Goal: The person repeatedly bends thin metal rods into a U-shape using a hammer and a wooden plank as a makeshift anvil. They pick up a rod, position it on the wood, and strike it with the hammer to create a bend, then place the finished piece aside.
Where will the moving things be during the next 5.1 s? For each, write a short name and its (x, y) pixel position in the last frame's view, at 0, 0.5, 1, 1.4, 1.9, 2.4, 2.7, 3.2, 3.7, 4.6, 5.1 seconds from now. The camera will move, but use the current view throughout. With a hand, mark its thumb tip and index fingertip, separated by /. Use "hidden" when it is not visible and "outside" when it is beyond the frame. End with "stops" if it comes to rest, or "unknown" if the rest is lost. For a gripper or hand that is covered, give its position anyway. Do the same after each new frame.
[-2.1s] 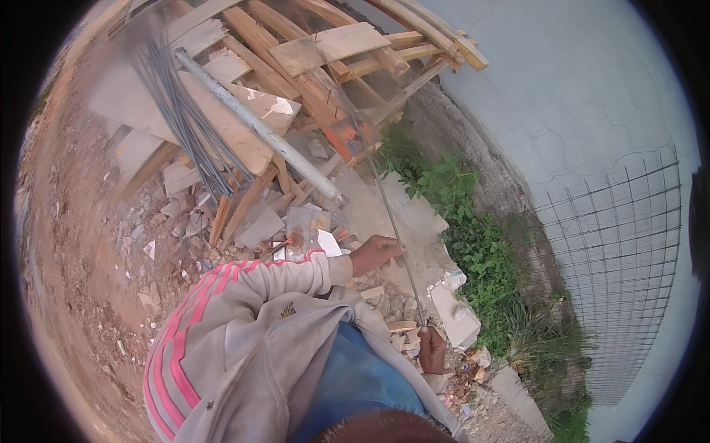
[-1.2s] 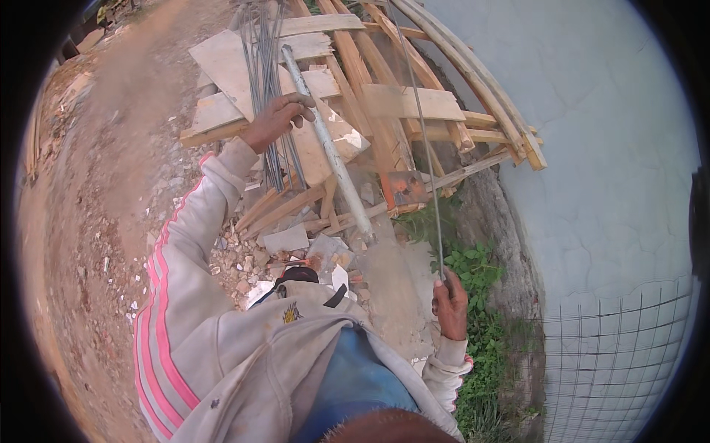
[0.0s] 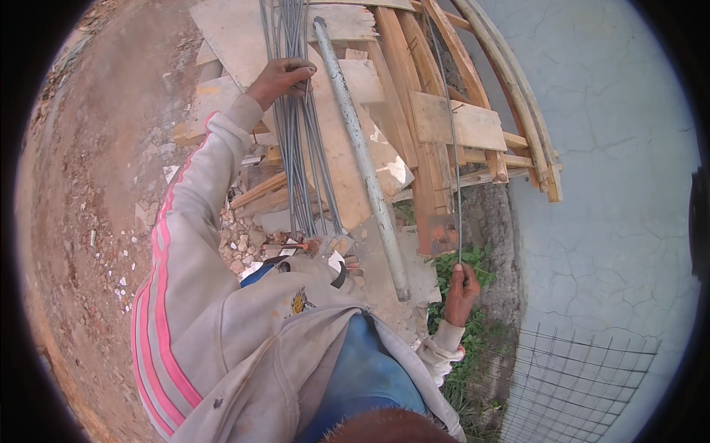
thin steel rebar rod: (451, 122) (440, 144) (444, 168) (445, 176) (448, 187) (443, 179) (446, 171) (439, 159) (440, 176) (439, 174) (448, 166)
left hand: (312, 70)/(315, 70) (333, 61)/(334, 61) (258, 39)/(259, 39) (253, 48)/(252, 50) (265, 9)/(264, 11) (304, 8)/(302, 6) (316, 10)/(312, 10) (369, 57)/(371, 53) (400, 195)/(402, 186) (424, 171)/(408, 164) (442, 162)/(431, 152)
right hand: (459, 266)/(453, 269) (450, 273)/(450, 268) (451, 290)/(454, 284) (446, 304)/(447, 302) (443, 315)/(443, 319) (442, 319)/(441, 321) (437, 323)/(432, 329) (447, 278)/(444, 282) (440, 289)/(434, 291) (437, 267)/(430, 269) (434, 275)/(431, 276)

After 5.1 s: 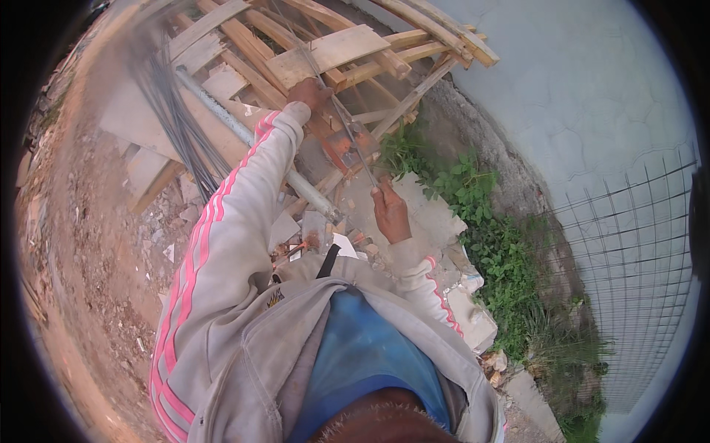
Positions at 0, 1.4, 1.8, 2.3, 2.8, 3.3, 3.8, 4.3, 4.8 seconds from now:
thin steel rebar rod: (327, 91) (337, 96) (321, 70) (333, 88) (328, 99) (313, 85) (332, 100) stops
pipe-handled rebar bender with blue hook: (244, 134) (252, 137) (235, 138) (279, 168) (348, 226) (406, 210) (442, 215) (436, 202) (447, 183)
left hand: (330, 94)/(320, 93) (337, 84)/(324, 79) (335, 88)/(325, 81) (339, 89)/(326, 80) (331, 86)/(316, 84) (313, 81)/(302, 80) (330, 84)/(321, 79) (331, 83)/(321, 76) (329, 89)/(318, 81)
right hand: (376, 189)/(378, 193) (307, 203)/(309, 172) (326, 227)/(325, 194) (352, 250)/(354, 235) (399, 313)/(402, 294) (449, 324)/(453, 313) (458, 292)/(465, 289) (489, 250)/(494, 244) (496, 207)/(498, 198)

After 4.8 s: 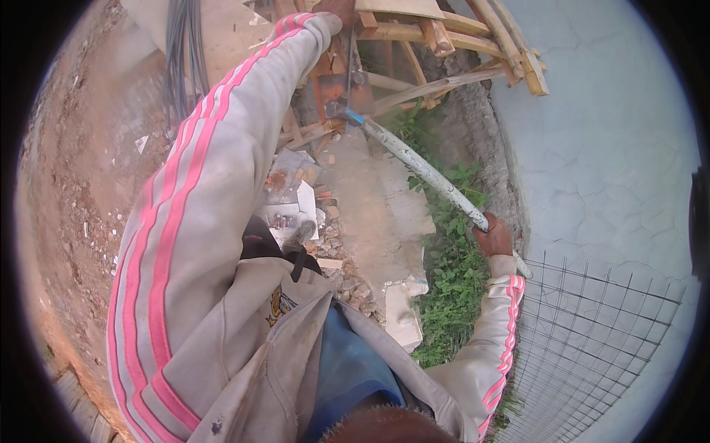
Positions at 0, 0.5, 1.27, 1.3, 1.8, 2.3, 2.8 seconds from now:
thin steel rebar rod: (352, 39) (358, 40) (377, 43) (377, 43) (374, 38) (375, 35) (381, 38)
pipe-handled rebar bender with blue hook: (435, 181) (431, 196) (357, 238) (358, 236) (356, 242) (338, 256) (275, 248)
left hand: (355, 30)/(349, 18) (362, 26)/(356, 12) (379, 36)/(382, 27) (378, 35)/(381, 27) (375, 32)/(379, 24) (376, 34)/(376, 28) (376, 49)/(380, 40)
right hand: (474, 230)/(481, 221) (458, 247)/(465, 246) (315, 314)/(331, 317) (317, 315)/(333, 318) (322, 312)/(337, 310) (302, 311)/(316, 313) (230, 277)/(240, 287)

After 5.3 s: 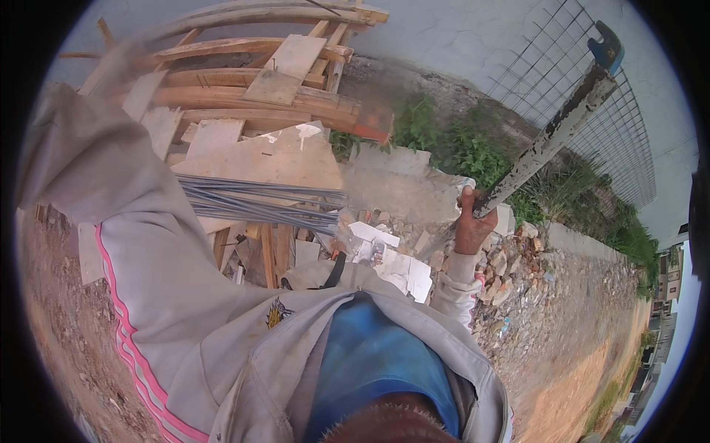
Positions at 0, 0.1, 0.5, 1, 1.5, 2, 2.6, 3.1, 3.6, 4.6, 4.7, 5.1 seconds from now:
thin steel rebar rod: hidden hidden (317, 72) (371, 105) (368, 111) (357, 112) (354, 114) (355, 112) stops
pipe-handled rebar bender with blue hook: (538, 153) (522, 123) (482, 110) (482, 116) (478, 123) (472, 125) (469, 128) (473, 130) (479, 134) stops
right hand: (467, 190)/(472, 196) (467, 168)/(476, 170) (462, 161)/(466, 157) (493, 168)/(498, 167) (493, 168)/(497, 167) (486, 173)/(490, 170) (484, 177)/(490, 181) (486, 181)/(494, 186) (489, 188)/(495, 193) stops

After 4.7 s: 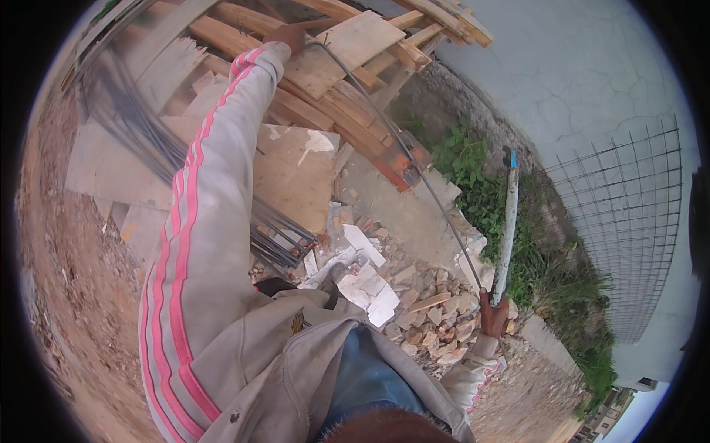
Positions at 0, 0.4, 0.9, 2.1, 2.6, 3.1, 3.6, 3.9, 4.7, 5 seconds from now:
thin steel rebar rod: (394, 133) (392, 129) (403, 148) (417, 195) (397, 191) (386, 188) (389, 182) (374, 182) (396, 166) (387, 120)
pipe-handled rebar bender with blue hook: (509, 230) (507, 228) (519, 247) (369, 274) (369, 278) (369, 282) (317, 256) (274, 198) hidden hidden
left hand: (300, 41)/(297, 35) (300, 42)/(297, 40) (300, 36)/(295, 35) (285, 37)/(277, 36) (270, 39)/(263, 39) (268, 39)/(261, 39) (274, 41)/(268, 42) (278, 37)/(271, 37) (285, 38)/(276, 39) (308, 39)/(307, 37)
right hand: (484, 292)/(488, 295) (485, 289)/(490, 294) (471, 299)/(475, 304) (370, 311)/(377, 311) (361, 298)/(367, 297) (363, 302)/(367, 303) (317, 241)/(318, 239) (285, 190)/(281, 192) (377, 213)/(372, 211) (433, 190)/(432, 186)

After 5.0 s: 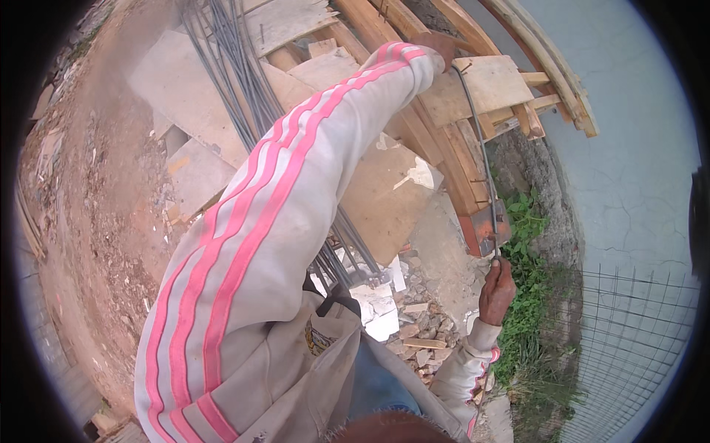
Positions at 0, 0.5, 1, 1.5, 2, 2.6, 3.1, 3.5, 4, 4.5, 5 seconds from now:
left hand: (443, 56)/(441, 53) (390, 18)/(386, 12) (264, 29)/(258, 21) (255, 33)/(254, 27) (262, 32)/(254, 30) (382, 2)/(383, 3) (457, 50)/(462, 49) (457, 57)/(461, 55) stops
right hand: (496, 263)/(496, 258) (503, 258)/(503, 259) (504, 260)/(505, 263) (502, 268)/(503, 269) (503, 273)/(504, 270) (500, 275)/(501, 280) (497, 271)/(498, 274) (496, 272)/(499, 270) (496, 270)/(498, 271) (499, 272)/(499, 273) (502, 264)/(504, 269)

